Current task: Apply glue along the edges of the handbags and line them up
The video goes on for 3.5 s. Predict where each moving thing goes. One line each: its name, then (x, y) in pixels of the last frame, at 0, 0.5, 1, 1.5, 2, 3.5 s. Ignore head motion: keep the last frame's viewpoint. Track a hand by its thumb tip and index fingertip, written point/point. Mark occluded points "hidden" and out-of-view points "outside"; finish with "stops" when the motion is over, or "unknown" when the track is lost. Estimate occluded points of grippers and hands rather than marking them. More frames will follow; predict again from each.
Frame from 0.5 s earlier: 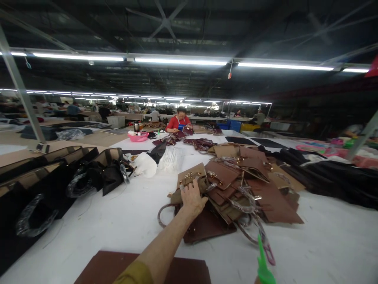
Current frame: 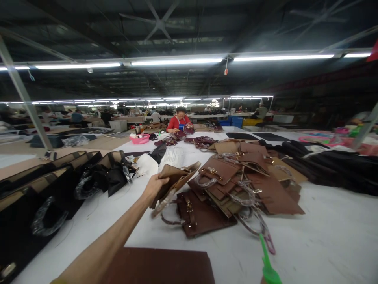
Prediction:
glue bottle with green nozzle: hidden hidden outside (127, 214) (118, 238) (123, 212)
tan handbag: (174, 184) (112, 277) outside outside outside hidden
left hand: (171, 180)/(172, 178) (88, 262)/(104, 245) outside outside outside unknown

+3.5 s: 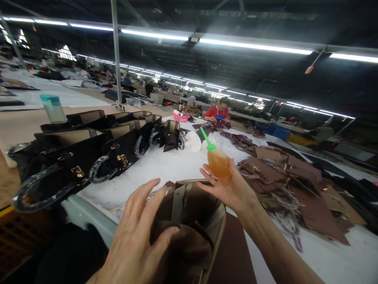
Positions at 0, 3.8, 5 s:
tan handbag: (188, 229) (196, 143) (196, 143)
brown handbag with tan lining: (261, 171) (260, 172) (285, 159)
left hand: (162, 227)/(165, 194) (255, 182)/(258, 177) (256, 127)/(239, 133)

